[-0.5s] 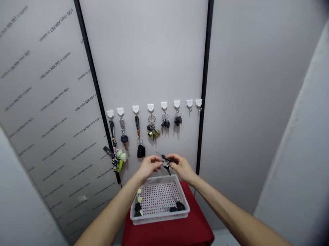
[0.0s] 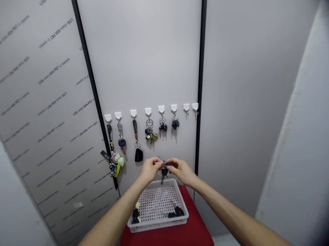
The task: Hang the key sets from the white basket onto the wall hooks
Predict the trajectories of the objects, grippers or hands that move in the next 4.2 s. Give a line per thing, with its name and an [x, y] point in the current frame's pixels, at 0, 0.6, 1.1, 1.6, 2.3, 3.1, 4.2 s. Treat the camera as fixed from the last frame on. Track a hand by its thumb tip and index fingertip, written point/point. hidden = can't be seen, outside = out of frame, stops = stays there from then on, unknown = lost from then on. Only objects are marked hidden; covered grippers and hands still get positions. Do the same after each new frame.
key bunch with black heads and metal tag: [164, 170] [165, 169] [170, 160] [193, 122] [188, 122] stops
black-headed key set: [176, 213] [176, 213] [176, 213] [176, 213] [176, 213] [171, 207] [167, 175]
left hand: [163, 163]/[163, 166] [162, 156]/[162, 158] [169, 154]/[167, 153] [182, 137]/[184, 133] [172, 175]/[174, 170] [170, 213]/[171, 206] [166, 166]/[167, 165]
right hand: [168, 168]/[165, 167] [168, 166]/[166, 167] [173, 163]/[170, 162] [192, 117]/[191, 119] [197, 131]/[194, 127] [169, 204]/[164, 194] [167, 168]/[167, 170]

